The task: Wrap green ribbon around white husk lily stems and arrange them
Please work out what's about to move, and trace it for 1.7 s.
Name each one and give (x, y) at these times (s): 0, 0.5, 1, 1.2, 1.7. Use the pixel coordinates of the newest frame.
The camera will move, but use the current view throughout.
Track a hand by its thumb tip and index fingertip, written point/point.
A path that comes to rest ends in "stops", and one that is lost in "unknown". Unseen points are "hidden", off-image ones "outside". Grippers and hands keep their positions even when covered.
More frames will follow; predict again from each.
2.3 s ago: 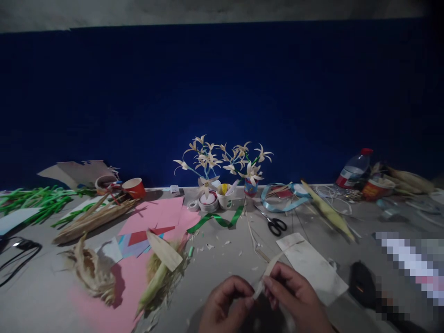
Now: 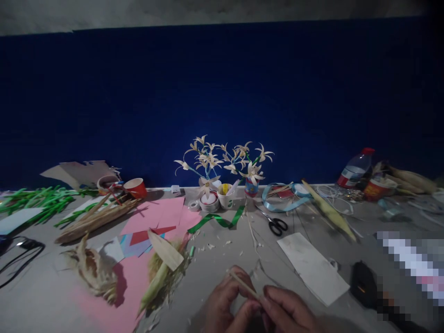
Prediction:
thin wooden stick: hidden hidden (319, 255) (299, 267) (266, 278)
white corn husk strip: (255, 291) (259, 304) (271, 280) (236, 269) (257, 268)
left hand: (257, 302)/(257, 305) (249, 305)/(249, 311) (236, 288)/(234, 299) (225, 282)/(227, 293) (243, 296)/(245, 298)

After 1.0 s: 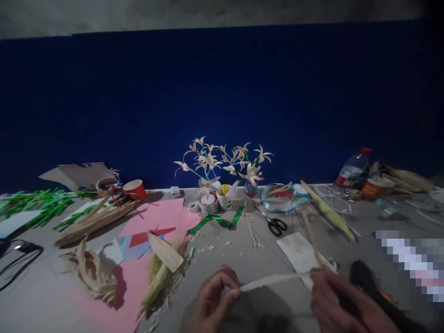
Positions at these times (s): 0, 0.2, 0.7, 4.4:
black-handled scissors: (273, 223) (273, 223) (273, 223) (280, 277)
thin wooden stick: (317, 254) (298, 266) (266, 279) (266, 279)
white corn husk strip: (271, 279) (236, 270) (256, 268) (235, 243)
left hand: (236, 289)/(234, 300) (225, 283)/(227, 294) (243, 296)/(245, 299) (257, 283)/(251, 291)
right hand: (321, 267)/(327, 301) (294, 267)/(289, 265) (258, 273)/(262, 279) (279, 288)/(271, 280)

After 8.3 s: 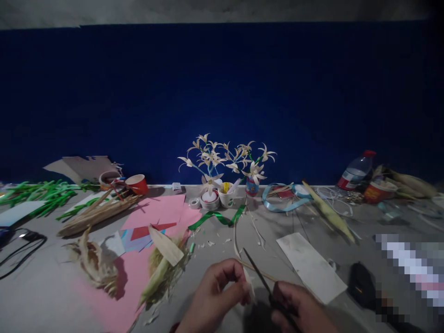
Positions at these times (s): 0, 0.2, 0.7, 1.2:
black-handled scissors: (267, 288) (273, 280) (272, 272) (271, 266)
small white husk petal: (248, 283) (244, 275) (241, 269) (228, 249)
left hand: (252, 283)/(243, 289) (248, 274)/(241, 283) (242, 270)/(238, 275) (230, 247)/(225, 252)
right hand: (270, 309)/(287, 309) (270, 297)/(284, 296) (273, 281)/(280, 287) (274, 276)/(281, 278)

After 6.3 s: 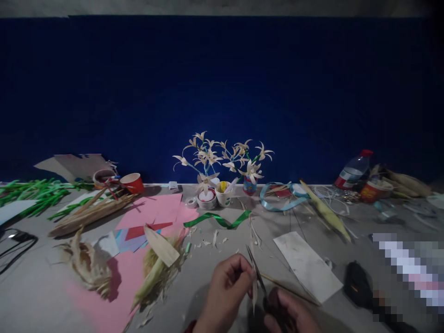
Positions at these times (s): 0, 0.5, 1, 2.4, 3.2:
black-handled scissors: hidden hidden (275, 276) (285, 255) (293, 254)
white corn husk strip: (254, 289) (253, 288) (252, 286) (260, 281) (270, 280)
left hand: (259, 267)/(252, 282) (257, 267)/(250, 283) (256, 269)/(250, 283) (255, 284)/(250, 295) (247, 281)/(247, 294)

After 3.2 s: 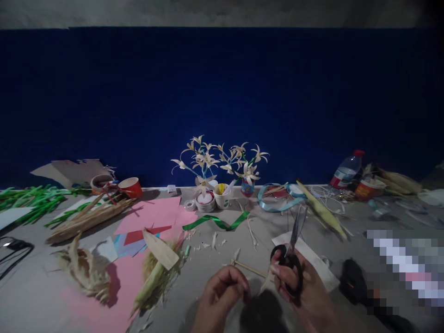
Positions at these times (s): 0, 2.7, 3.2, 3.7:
black-handled scissors: (291, 252) hidden hidden (281, 258)
white corn husk strip: (268, 278) (243, 255) (243, 254) (255, 273)
left hand: (247, 280)/(247, 292) (249, 261)/(244, 269) (249, 261)/(244, 270) (255, 282)/(250, 289)

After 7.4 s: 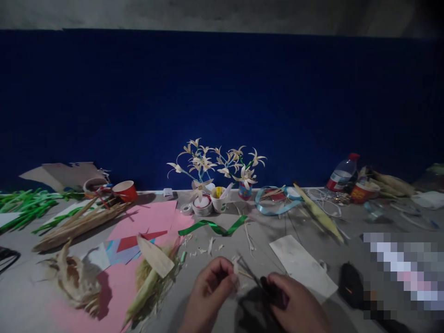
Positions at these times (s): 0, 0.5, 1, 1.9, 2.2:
black-handled scissors: (262, 284) (244, 310) stops
white corn husk strip: (236, 270) (236, 268) (245, 278) (250, 278) (228, 262)
left hand: (239, 271)/(232, 281) (238, 271)/(232, 279) (241, 277)/(242, 279) (242, 282)/(248, 284) (226, 265)/(232, 262)
right hand: (267, 302)/(267, 300) (262, 314)/(258, 306) (255, 280)/(249, 288) (257, 278)/(258, 290) (262, 277)/(264, 290)

